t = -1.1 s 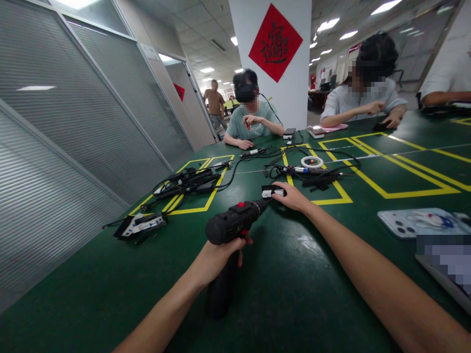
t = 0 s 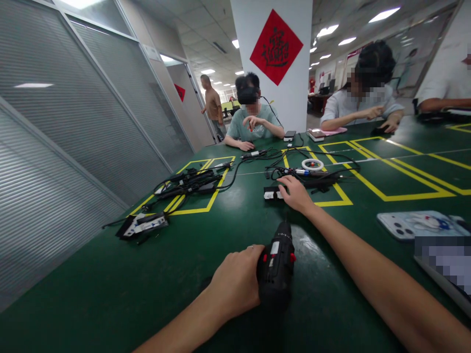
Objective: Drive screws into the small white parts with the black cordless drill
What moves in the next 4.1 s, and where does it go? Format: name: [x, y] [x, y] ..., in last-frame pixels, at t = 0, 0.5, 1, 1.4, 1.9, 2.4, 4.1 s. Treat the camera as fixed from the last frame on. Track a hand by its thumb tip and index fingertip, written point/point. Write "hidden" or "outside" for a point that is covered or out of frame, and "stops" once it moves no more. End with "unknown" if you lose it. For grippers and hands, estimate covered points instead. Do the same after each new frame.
black cordless drill: [276, 269] [279, 271] [282, 273] stops
small black and white part: [274, 193] [274, 193] [274, 193] [274, 193] [280, 194] [268, 193] [261, 200]

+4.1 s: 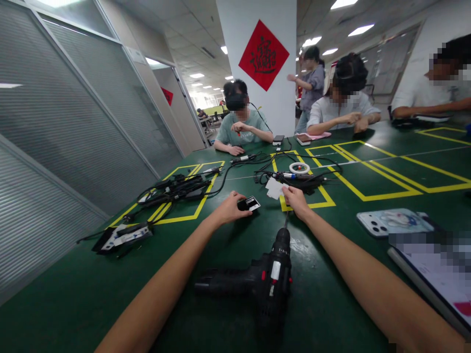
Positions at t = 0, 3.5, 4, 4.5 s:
right hand: [281, 188]/[287, 195] [285, 190]/[281, 199] [286, 197]/[278, 194] [281, 194]/[276, 192]

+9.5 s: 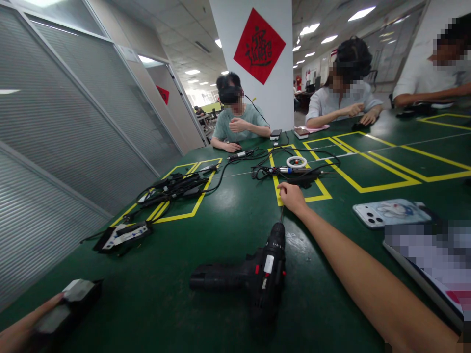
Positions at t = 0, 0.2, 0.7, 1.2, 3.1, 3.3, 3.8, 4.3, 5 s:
black cordless drill: [264, 273] [264, 273] [264, 273] [264, 273] hidden [194, 230] [207, 232] [213, 231] [215, 229]
small black and white part: hidden hidden [188, 227] [259, 197] stops
right hand: [282, 189]/[277, 189] [282, 189]/[277, 189] [284, 188]/[278, 188] [263, 197]/[264, 185] [265, 191]/[269, 180] [260, 198]/[262, 186] stops

